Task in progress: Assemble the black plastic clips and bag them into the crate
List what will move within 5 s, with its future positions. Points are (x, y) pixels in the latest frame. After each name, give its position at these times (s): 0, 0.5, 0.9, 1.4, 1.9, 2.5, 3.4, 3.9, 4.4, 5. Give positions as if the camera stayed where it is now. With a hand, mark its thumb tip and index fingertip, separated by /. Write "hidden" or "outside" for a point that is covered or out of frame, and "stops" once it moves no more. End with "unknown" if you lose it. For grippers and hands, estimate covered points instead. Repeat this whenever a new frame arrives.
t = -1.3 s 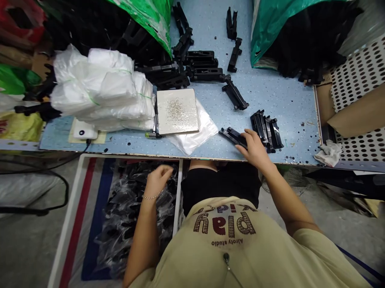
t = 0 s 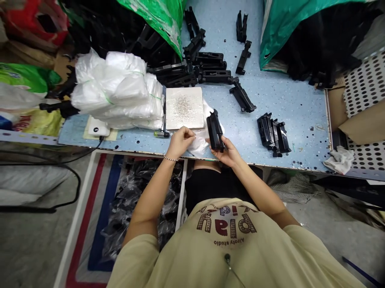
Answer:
black plastic clip: (215, 131) (219, 156) (206, 144) (161, 186) hidden hidden hidden hidden hidden hidden
clear plastic bag: (199, 144) (197, 147) (206, 142) (161, 179) hidden hidden hidden hidden hidden hidden
black plastic clip: (266, 130) (266, 130) (266, 130) (266, 130) (246, 141) (237, 135) (208, 143) hidden hidden hidden
clear plastic bag: hidden hidden hidden hidden hidden (204, 147) (209, 141) hidden hidden hidden
black plastic clip: (281, 138) (281, 138) (281, 138) (281, 138) (281, 138) (281, 138) (281, 138) (278, 134) (267, 135) (225, 137)
left hand: (194, 138)/(194, 138) (191, 142)/(201, 130) (208, 168)/(223, 156) (157, 199)/(161, 187) unknown
right hand: (218, 136)/(213, 137) (226, 154)/(217, 162) (210, 154)/(210, 161) (251, 143)/(249, 134) (253, 139)/(245, 136) (239, 149)/(238, 143) (215, 155)/(215, 159) (264, 146)/(268, 134) (266, 148)/(266, 145) (231, 151)/(220, 152)

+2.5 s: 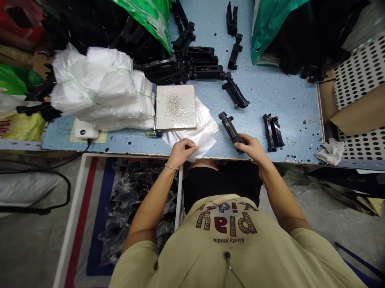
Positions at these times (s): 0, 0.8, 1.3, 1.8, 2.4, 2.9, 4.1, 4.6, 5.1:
black plastic clip: (231, 132) (201, 141) hidden hidden hidden hidden hidden hidden hidden
clear plastic bag: (199, 146) (203, 139) hidden hidden hidden hidden hidden hidden hidden
black plastic clip: (273, 132) (273, 132) (272, 129) (261, 130) (219, 135) (217, 149) (204, 136) hidden hidden
clear plastic bag: hidden hidden hidden hidden (200, 147) (198, 145) (203, 133) hidden hidden
black plastic clip: (236, 92) (236, 92) (236, 92) (236, 92) (236, 92) (236, 92) (236, 92) (236, 92) (230, 108)
left hand: (198, 147)/(194, 149) (208, 165)/(221, 153) unknown
right hand: (234, 145)/(233, 140) (210, 153)/(211, 157) (258, 142)/(262, 129) (261, 143)/(261, 140) (226, 148)/(215, 149) (226, 158)/(216, 162) (207, 157)/(207, 155) (235, 118)/(232, 110) (234, 114)/(226, 120)

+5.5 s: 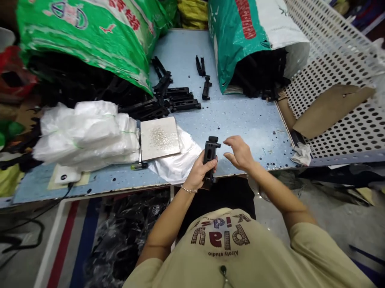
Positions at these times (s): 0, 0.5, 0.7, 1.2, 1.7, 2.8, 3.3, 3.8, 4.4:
black plastic clip: (210, 158) (207, 155) (205, 147) (219, 150) (232, 158) stops
black plastic clip: (184, 106) (184, 106) (184, 106) (184, 106) (191, 129) (201, 148) (202, 151) (201, 157) (219, 143)
left hand: (218, 160)/(214, 155) (214, 147)/(211, 150) (213, 146)/(209, 146) (220, 145)/(215, 142) (182, 124)/(188, 121) (202, 138)/(206, 141) (208, 148)/(206, 141) (208, 147)/(212, 156) (221, 145)/(216, 137)
right hand: (223, 155)/(221, 148) (217, 161)/(217, 160) (215, 162)/(218, 169) (201, 112)/(201, 114) (198, 129)/(196, 136) (211, 153)/(213, 149) (209, 138)/(213, 149) (214, 151)/(220, 151) (192, 110)/(192, 104)

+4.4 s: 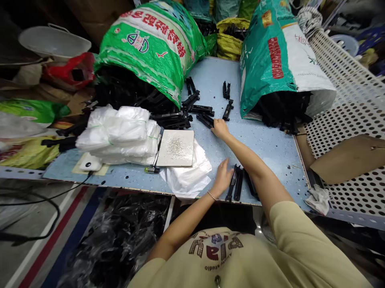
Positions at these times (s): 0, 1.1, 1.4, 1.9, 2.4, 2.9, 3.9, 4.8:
black plastic clip: (206, 121) (209, 167) (213, 169) (229, 177) (228, 183) stops
black plastic clip: (228, 110) (228, 110) (228, 110) (229, 108) (207, 144) (219, 165) (213, 172) (223, 185)
black plastic clip: (202, 110) (202, 110) (202, 110) (202, 110) (202, 110) (202, 110) (202, 110) (214, 158)
left hand: (232, 167)/(229, 157) (213, 156)/(205, 145) (217, 160)/(211, 150) (228, 173)/(227, 166) (209, 138)/(202, 132) (222, 173)/(215, 151) (214, 167)/(214, 162) (217, 154)/(217, 148)
right hand: (211, 128)/(212, 122) (216, 190)/(220, 184) (214, 189)/(221, 192) (221, 114)/(227, 113) (217, 160)/(213, 152) (226, 157)/(227, 169) (214, 147)/(217, 152) (226, 154)/(225, 154)

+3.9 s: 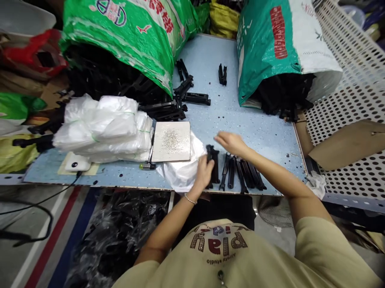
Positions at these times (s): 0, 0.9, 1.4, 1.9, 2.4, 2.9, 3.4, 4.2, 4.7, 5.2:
black plastic clip: (212, 165) (232, 174) stops
black plastic clip: (197, 99) (212, 150) (211, 157) (208, 166) (226, 171) hidden hidden (224, 173) stops
black plastic clip: hidden hidden (173, 109) (173, 109) (167, 105) (204, 145) (224, 183) (205, 194) (218, 189) (210, 186)
left hand: (213, 159)/(213, 154) (217, 147)/(215, 140) (217, 161)/(209, 144) (210, 161)/(209, 156) (223, 167)/(221, 154) (204, 147)/(212, 139) (224, 173)/(219, 153) (204, 183)/(207, 179) (192, 182)/(189, 183) (188, 175)/(188, 180)
right hand: (212, 138)/(215, 143) (226, 147)/(224, 145) (221, 160)/(223, 166) (221, 163)/(221, 168) (181, 114)/(175, 109) (219, 150)/(213, 160) (228, 161)/(230, 160) (212, 209)/(214, 199) (220, 198)/(217, 191) (217, 193)/(212, 189)

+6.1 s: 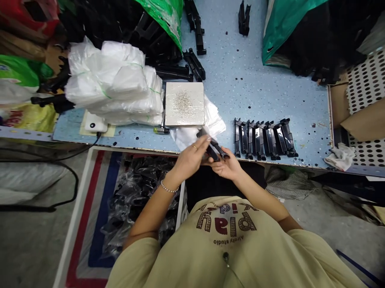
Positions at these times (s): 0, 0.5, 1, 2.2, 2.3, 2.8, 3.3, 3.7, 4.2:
black plastic clip: (250, 139) (250, 139) (250, 139) (250, 139) (250, 139) (250, 139) (244, 135) (245, 146) (234, 142)
black plastic clip: (239, 137) (239, 137) (234, 134) (215, 156) (213, 140) hidden hidden hidden hidden
clear plastic bag: hidden hidden (201, 145) (201, 142) (213, 137) hidden hidden hidden hidden
clear plastic bag: hidden hidden hidden hidden hidden (203, 147) (203, 147) (214, 146) (214, 143)
right hand: (218, 148)/(209, 156) (224, 152)/(227, 138) (235, 147)/(241, 131) (222, 154)/(215, 161) (215, 148)/(213, 152) (246, 143)/(248, 135) (244, 146)/(251, 132) (248, 155)/(238, 148) (238, 154)/(227, 148)

